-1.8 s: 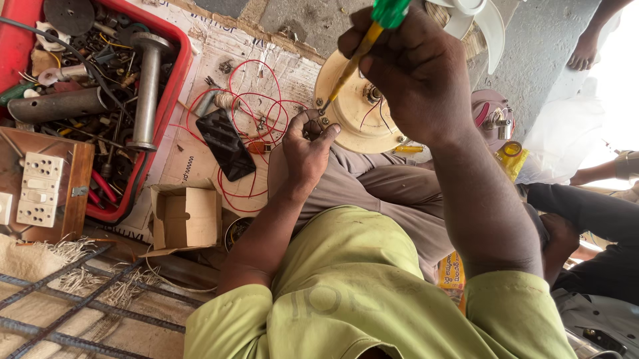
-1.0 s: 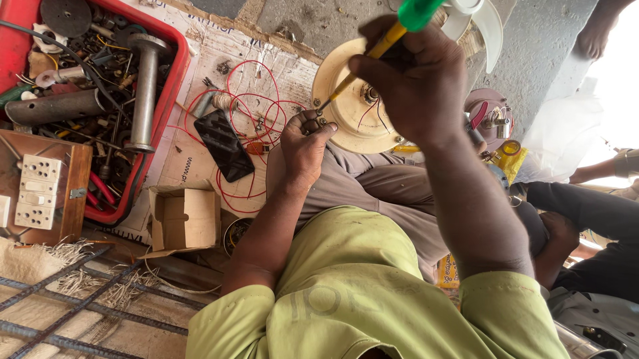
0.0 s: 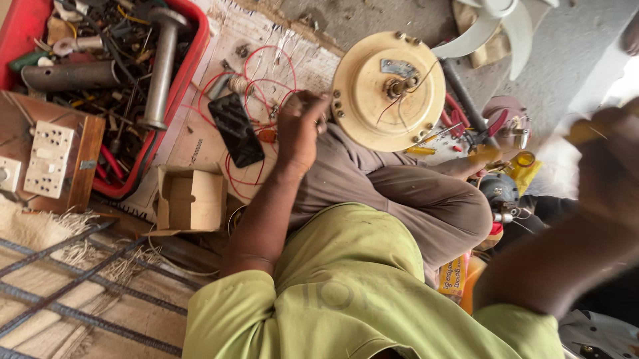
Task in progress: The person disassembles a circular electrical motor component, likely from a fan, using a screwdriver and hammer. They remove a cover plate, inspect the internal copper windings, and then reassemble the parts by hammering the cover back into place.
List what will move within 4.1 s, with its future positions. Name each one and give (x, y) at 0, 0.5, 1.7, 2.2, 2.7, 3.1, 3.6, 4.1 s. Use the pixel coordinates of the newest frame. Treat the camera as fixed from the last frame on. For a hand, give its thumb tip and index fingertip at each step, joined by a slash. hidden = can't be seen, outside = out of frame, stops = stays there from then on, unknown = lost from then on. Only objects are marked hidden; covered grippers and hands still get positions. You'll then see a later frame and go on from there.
cream round fan motor: (388, 92) (388, 92) (388, 92) (369, 94) (370, 96) (362, 100) (361, 112) (380, 105)
green-handled screwdriver: (534, 145) (462, 229) (408, 211) stops
hammer with dark handle: (463, 98) (463, 98) (463, 98) (463, 98) (463, 98) (458, 75) (460, 98) (567, 108)
small metal fitting: (321, 122) (234, 83) hidden hidden hidden hidden hidden hidden
pink-handled wire cutter: (493, 127) (493, 127) (493, 127) (492, 112) (494, 84) (484, 91) stops
left hand: (323, 101)/(318, 102) (231, 87)/(235, 79) (388, 77)/(395, 53) (413, 95)/(410, 84) (410, 94)/(412, 77) (393, 95)/(391, 80) (380, 111)/(387, 97) (409, 103)/(385, 52)
right hand: (540, 134)/(561, 108) (455, 249)/(450, 245) (477, 123)/(480, 122) (480, 113)/(486, 116) (498, 82)/(490, 80) (450, 103)/(454, 97) (445, 135)/(449, 135) (530, 148)/(545, 119)

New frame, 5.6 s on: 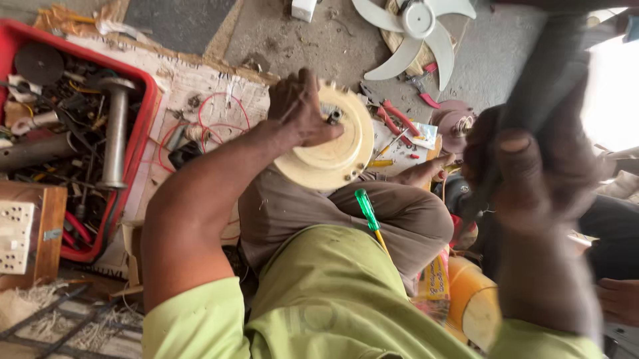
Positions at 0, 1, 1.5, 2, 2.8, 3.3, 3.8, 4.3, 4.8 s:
cream round fan motor: (321, 136) (324, 120) (330, 125) (332, 124) (322, 120) (329, 123) stops
hammer with dark handle: (544, 75) (417, 138) (489, 115) (363, 114) (421, 103) (330, 104) (373, 91) (385, 97) (392, 120)
left hand: (336, 130)/(309, 82) (347, 126)/(339, 103) (361, 128)/(347, 104) (355, 118)/(337, 109) (350, 124)/(341, 104) (349, 124)/(339, 73) (364, 116)/(348, 59) (355, 110)/(330, 65) (348, 123)/(334, 90)
right hand: (461, 141)/(449, 117) (423, 160)/(433, 119) (455, 133)/(453, 119) (427, 139)/(411, 116) (453, 130)/(469, 87) (390, 143)/(383, 122) (445, 130)/(443, 93) (434, 128)/(426, 96) (437, 146)/(445, 101)

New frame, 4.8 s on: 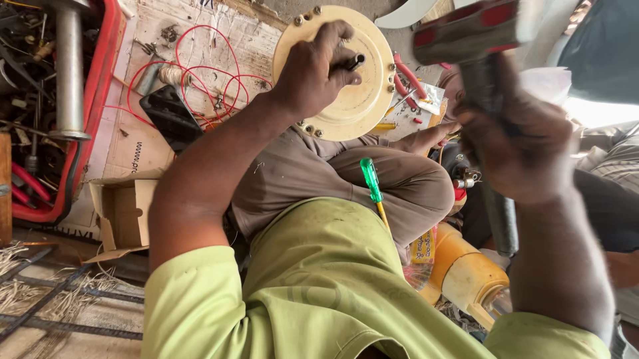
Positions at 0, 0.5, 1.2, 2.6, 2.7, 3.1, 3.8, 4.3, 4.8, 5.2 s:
cream round fan motor: (334, 74) (341, 77) (355, 57) (340, 75) (345, 73) (354, 78) (339, 76) (343, 74) (350, 76) (346, 82)
hammer with dark handle: (479, 82) (512, 30) (449, 55) (410, 72) (443, 58) (451, 74) (605, 52) (452, 90) outside (593, 43)
left hand: (358, 77)/(348, 33) (372, 66)/(349, 11) (387, 50)/outside (365, 83)/(358, 34) (373, 68)/(358, 7) (391, 62)/outside (374, 72)/(364, 14) (366, 76)/(367, 47) (387, 70)/(361, 11) (380, 70)/(364, 15)
right hand: (472, 115)/(494, 61) (471, 104)/(473, 55) (432, 106)/(437, 47) (413, 113)/(409, 83) (447, 118)/(445, 75) (448, 129)/(455, 103) (550, 115)/(611, 50) (441, 128)/(470, 66) (520, 132)/(528, 81) (552, 142)/(556, 125)

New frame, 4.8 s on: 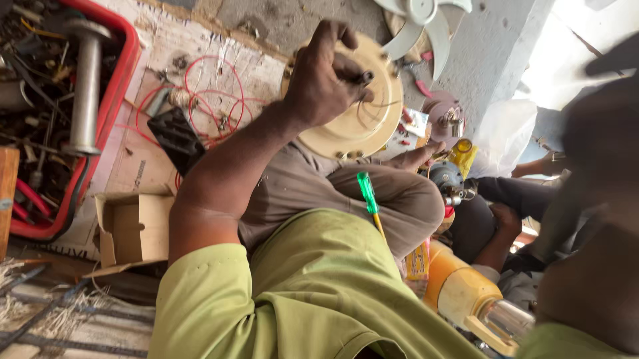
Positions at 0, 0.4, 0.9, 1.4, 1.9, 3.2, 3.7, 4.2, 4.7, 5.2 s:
cream round fan motor: (342, 97) (339, 103) (331, 83) (334, 92) (349, 80) (338, 86) (335, 97) (330, 89) (331, 96) (334, 81)
hammer with dark handle: (611, 100) (545, 65) (552, 81) (418, 92) (435, 85) (403, 90) (456, 94) (458, 97) (410, 106) (522, 155)
left hand: (375, 92)/(351, 42) (369, 93)/(353, 46) (361, 87)/(344, 45) (361, 99)/(349, 54) (385, 84)/(361, 34) (365, 89)/(349, 42) (370, 86)/(346, 39) (365, 89)/(345, 49) (358, 102)/(352, 60) (368, 83)/(347, 29)
right hand: (495, 140)/(496, 97) (523, 150)/(525, 135) (520, 124)/(564, 74) (413, 136)/(425, 85) (425, 144)/(431, 114) (406, 135)/(412, 94) (445, 142)/(443, 110) (444, 138)/(469, 88) (405, 147)/(420, 96) (426, 135)/(431, 107)

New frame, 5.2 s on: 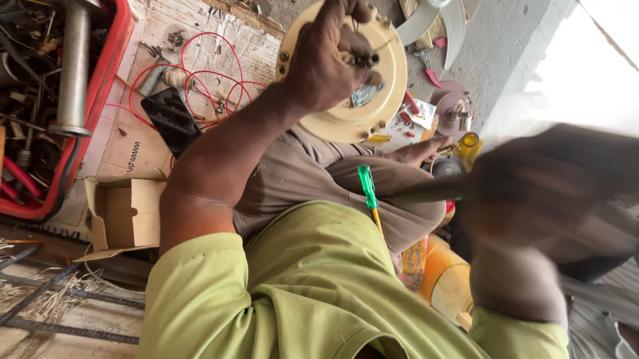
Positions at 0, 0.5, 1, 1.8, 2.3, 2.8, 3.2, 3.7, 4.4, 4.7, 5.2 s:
cream round fan motor: (342, 72) (325, 63) (356, 68) (333, 56) (251, 123) (333, 109) (340, 107) (368, 72) (362, 93) stops
hammer with dark handle: (539, 175) (529, 102) (436, 115) (435, 95) (428, 105) stops
dark plastic spool stand: hidden hidden hidden (375, 87) outside outside stops
thin yellow screwdriver: hidden (389, 119) (389, 119) (389, 119) (389, 119) (389, 119) (389, 119) (404, 113) (435, 101) (416, 95) (404, 95)
left hand: (380, 76)/(362, 14) (363, 73)/(352, 25) (354, 103)/(344, 2) (315, 2)/(320, 12) (249, 83)/(273, 83) (333, 71)/(337, 87) (355, 80)/(333, 93) (367, 102)/(360, 65) (357, 112)/(362, 84) (358, 115)/(363, 86) (360, 112)/(361, 76)
right hand: (438, 145)/(447, 113) (500, 147)/(546, 95) (441, 119)/(445, 93) (410, 129)/(422, 106) (373, 9)/(371, 10) (395, 97)/(374, 57) (388, 103)/(376, 89) (383, 90)/(383, 97) (447, 105)/(445, 102) (424, 101)/(426, 95) (398, 110)/(400, 103)

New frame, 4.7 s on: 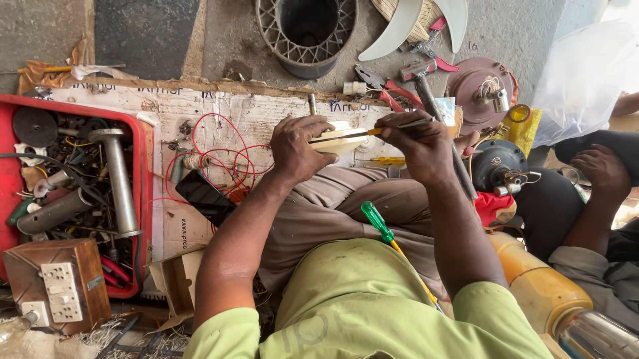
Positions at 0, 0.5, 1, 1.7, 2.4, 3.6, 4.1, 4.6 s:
cream round fan motor: (332, 138) (333, 137) (328, 139) (321, 128) (299, 127) (312, 125) (331, 125) (326, 117)
green-handled screwdriver: (388, 237) (388, 237) (388, 237) (388, 237) (388, 237) (388, 237) (388, 233) (375, 245)
thin yellow screwdriver: (373, 132) (365, 132) (358, 160) (354, 147) (351, 136) hidden (383, 104) (385, 102)
left hand: (336, 159)/(330, 131) (339, 154)/(329, 119) (332, 156)/(324, 124) (321, 142)/(297, 113) (267, 135)/(281, 110) (282, 96)/(282, 107) (421, 274)/(423, 259) (362, 251)/(364, 239)
right hand: (389, 129)/(390, 122) (368, 145)/(368, 137) (390, 229)/(376, 166) (371, 163)/(365, 158) (359, 151)/(350, 139) (363, 108)/(366, 104) (388, 112)/(388, 110) (394, 109)/(385, 102)

